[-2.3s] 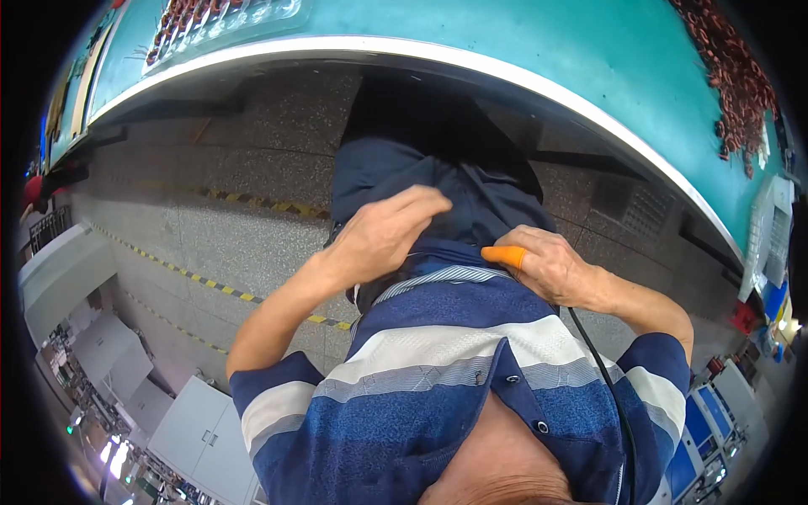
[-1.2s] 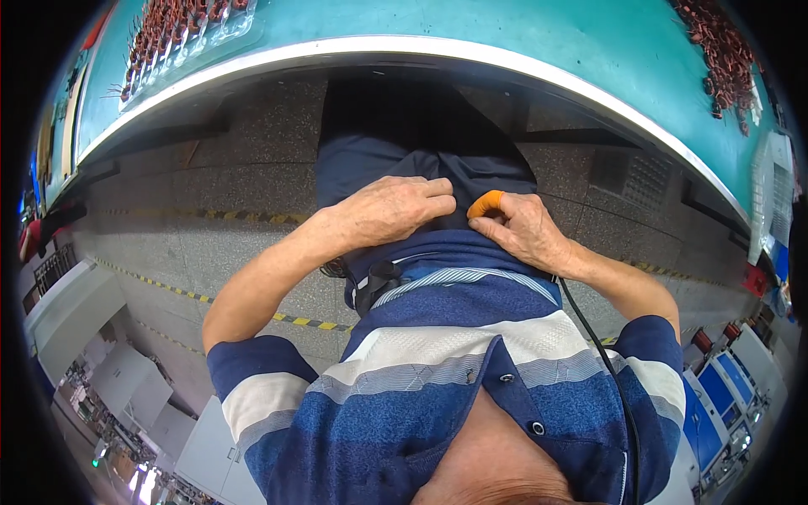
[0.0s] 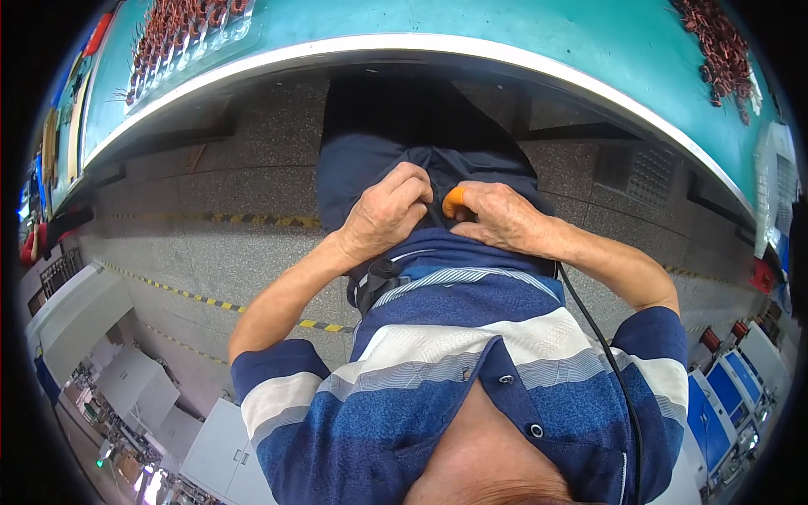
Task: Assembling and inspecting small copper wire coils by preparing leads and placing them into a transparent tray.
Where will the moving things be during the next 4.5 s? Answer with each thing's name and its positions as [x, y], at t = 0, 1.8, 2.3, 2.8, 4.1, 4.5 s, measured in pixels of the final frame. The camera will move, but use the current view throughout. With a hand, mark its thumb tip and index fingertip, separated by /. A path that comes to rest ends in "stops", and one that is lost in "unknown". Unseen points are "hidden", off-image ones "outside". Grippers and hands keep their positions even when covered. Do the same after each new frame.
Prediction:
left hand: [421, 204]/[423, 197] [252, 222]/[255, 217] [246, 250]/[247, 244] [244, 299]/[244, 293] [369, 248]/[374, 230] [385, 285]/[374, 259]

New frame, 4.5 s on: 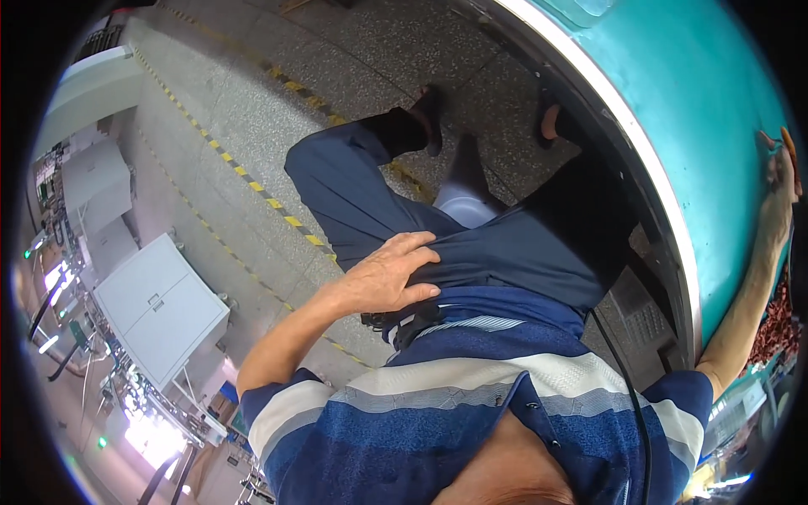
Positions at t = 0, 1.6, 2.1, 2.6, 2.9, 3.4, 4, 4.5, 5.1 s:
copper wire coil with leads: [765, 139] hidden [747, 128] hidden hidden hidden [712, 56] [712, 77] [719, 148]

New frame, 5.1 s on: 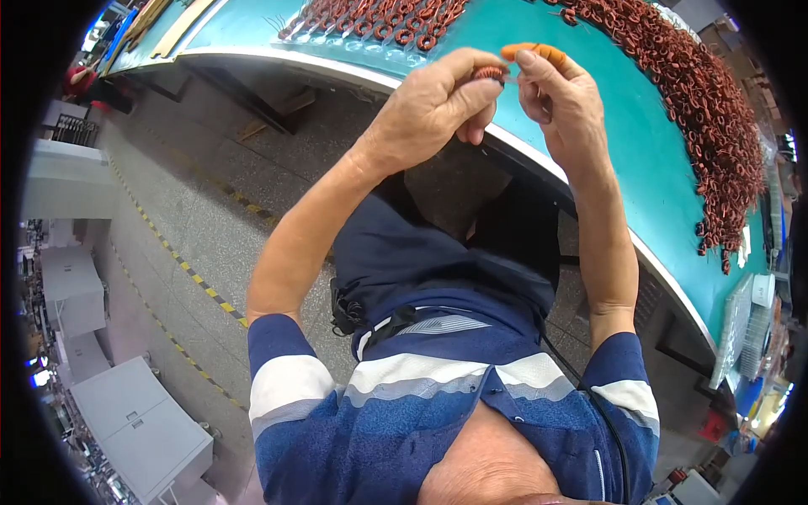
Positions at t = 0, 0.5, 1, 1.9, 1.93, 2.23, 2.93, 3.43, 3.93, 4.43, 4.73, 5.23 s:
copper wire coil with leads: [489, 76] [480, 81] [478, 51] [470, 88] [468, 88] [467, 86] [450, 79] [450, 88] outside [311, 19] [300, 31] [300, 31]
left hand: [496, 81]/[508, 77] [491, 83]/[501, 81] [495, 41]/[511, 63] [472, 105]/[475, 80] [470, 110]/[474, 82] [477, 105]/[471, 81] [461, 81]/[459, 74] [461, 86]/[457, 82] [452, 73]/[453, 59] [456, 79]/[457, 68] stops
right hand: [527, 50]/[514, 56] [526, 66]/[521, 58] [555, 48]/[539, 32] [493, 74]/[484, 90] [491, 77]/[482, 94] [494, 83]/[497, 89] [485, 73]/[495, 56] [484, 79]/[483, 69] outside outside outside outside

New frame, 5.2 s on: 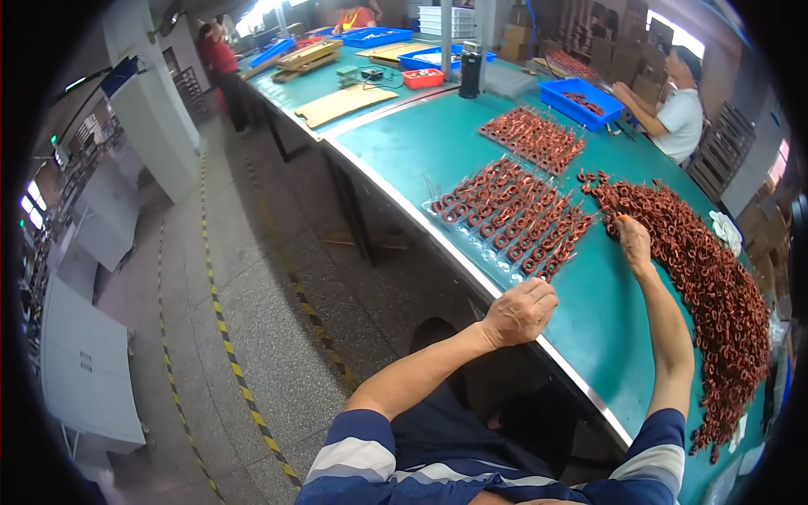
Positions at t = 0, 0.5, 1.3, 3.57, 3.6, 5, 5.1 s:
copper wire coil with leads: hidden [580, 285] [578, 310] [577, 302] [578, 302] [566, 307] [566, 298]
left hand: [550, 306]/[553, 301] [562, 296]/[557, 272] [569, 304]/[571, 300] [583, 300]/[587, 276] [584, 302]/[588, 276] [567, 301]/[570, 296] [564, 293]/[563, 283]
right hand: [619, 221]/[620, 219] [598, 281]/[592, 278] [591, 287]/[576, 287] [599, 295]/[583, 289] [601, 294]/[584, 289] [598, 286]/[590, 286] [601, 282]/[589, 288]

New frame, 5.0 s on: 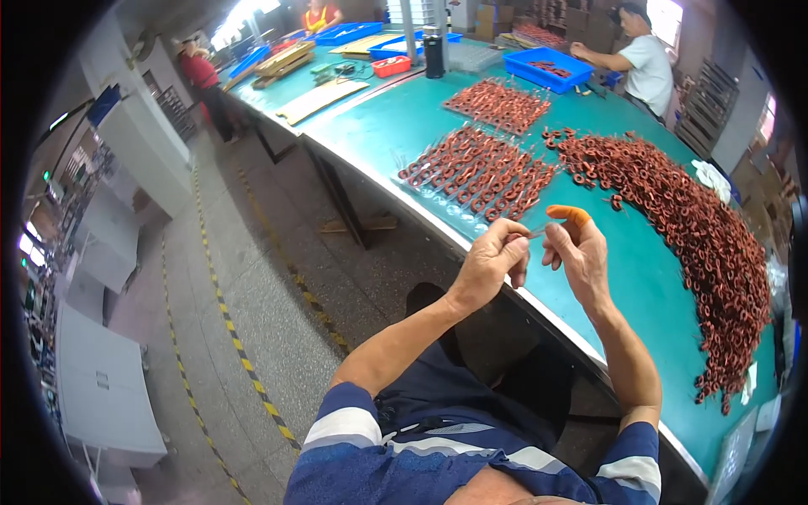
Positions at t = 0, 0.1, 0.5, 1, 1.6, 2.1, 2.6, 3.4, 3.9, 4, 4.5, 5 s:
copper wire coil with leads: [514, 237] [512, 229] [534, 236] [530, 226] [530, 227] [525, 233] [434, 181] [438, 187] [438, 187] [438, 187] [438, 187] hidden
copper wire coil with leads: hidden hidden hidden hidden hidden hidden hidden hidden [605, 205] [602, 211] [611, 232] [596, 236]
left hand: [524, 239]/[529, 235] [521, 232]/[521, 224] [536, 243]/[533, 226] [533, 241]/[524, 227] [527, 225]/[533, 224] [530, 238]/[532, 230] [220, 453]/[175, 439] [302, 478]/[219, 475] [377, 499]/outside [383, 498]/outside [556, 243]/[563, 228] [558, 243]/[563, 226]
right hand: [554, 221]/[549, 225] [558, 218]/[550, 228] [549, 226]/[542, 240] [542, 227]/[541, 235] [543, 224]/[539, 216] [548, 224]/[545, 219] [443, 169]/[443, 167] [600, 191]/[603, 188] [610, 212]/[608, 207] [612, 223]/[610, 216] [625, 229]/[631, 218] [606, 238]/[606, 226]

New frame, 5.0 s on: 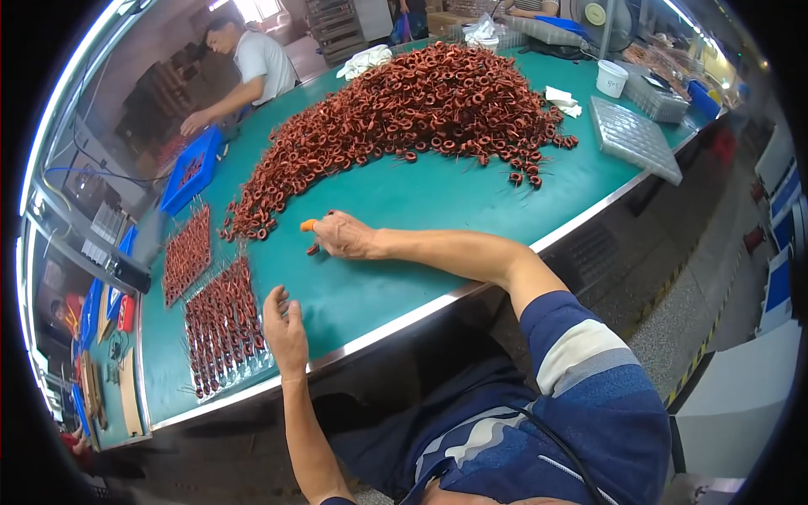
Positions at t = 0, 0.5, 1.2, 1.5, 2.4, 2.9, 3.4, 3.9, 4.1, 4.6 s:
copper wire coil with leads: [312, 250] [309, 288] [299, 286] [299, 285] [295, 279] [291, 279] [293, 278] [297, 285] [295, 284] [291, 280]
left hand: [295, 302]/[283, 287] [311, 284]/[313, 279] [303, 279]/[303, 271] [303, 279]/[306, 275] [294, 273]/[296, 270] [301, 271]/[295, 263] [295, 273]/[301, 269] [301, 280]/[306, 270] [299, 281]/[303, 271] [289, 278]/[286, 261]
right hand: [319, 240]/[308, 233] [314, 268]/[311, 254] [314, 280]/[314, 274] [307, 273]/[311, 271] [301, 263]/[302, 259] [299, 261]/[301, 273] [301, 253]/[303, 245] [302, 259]/[307, 268] [300, 264]/[304, 270] [298, 263]/[295, 267]

